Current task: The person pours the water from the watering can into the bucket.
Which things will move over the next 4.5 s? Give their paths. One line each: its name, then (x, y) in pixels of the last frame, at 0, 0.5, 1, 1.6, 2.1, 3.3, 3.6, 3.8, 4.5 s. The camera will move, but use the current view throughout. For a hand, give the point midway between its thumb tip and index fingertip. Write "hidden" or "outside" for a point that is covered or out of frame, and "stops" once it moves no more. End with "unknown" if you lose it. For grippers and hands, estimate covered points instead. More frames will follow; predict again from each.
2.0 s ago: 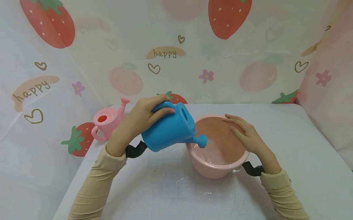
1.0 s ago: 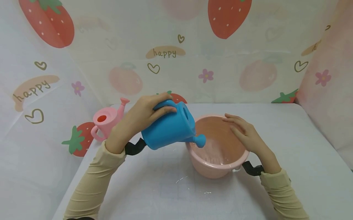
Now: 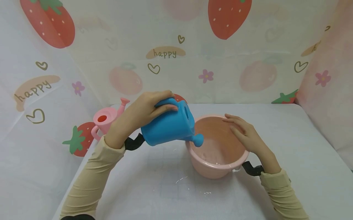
blue watering can: (167, 123) (168, 123) (168, 122) (168, 120) (165, 119) (163, 118) (162, 117) (160, 118) (155, 120)
left hand: (174, 108) (177, 108) (178, 107) (177, 107) (173, 105) (171, 103) (169, 104) (166, 104) (156, 103)

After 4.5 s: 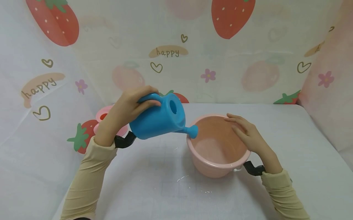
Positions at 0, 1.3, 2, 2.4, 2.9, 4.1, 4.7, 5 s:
blue watering can: (157, 118) (152, 121) (150, 124) (150, 126) (150, 129) (145, 126) (140, 128) (134, 129)
left hand: (159, 102) (144, 105) (139, 109) (138, 113) (137, 116) (128, 119) (123, 121) (119, 123)

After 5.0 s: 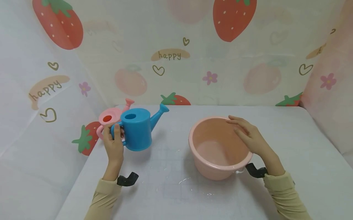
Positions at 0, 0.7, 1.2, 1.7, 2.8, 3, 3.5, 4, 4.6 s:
left hand: (122, 124) (118, 128) (119, 131) (120, 133) (124, 135) (124, 136) (122, 135) (122, 133) (126, 125)

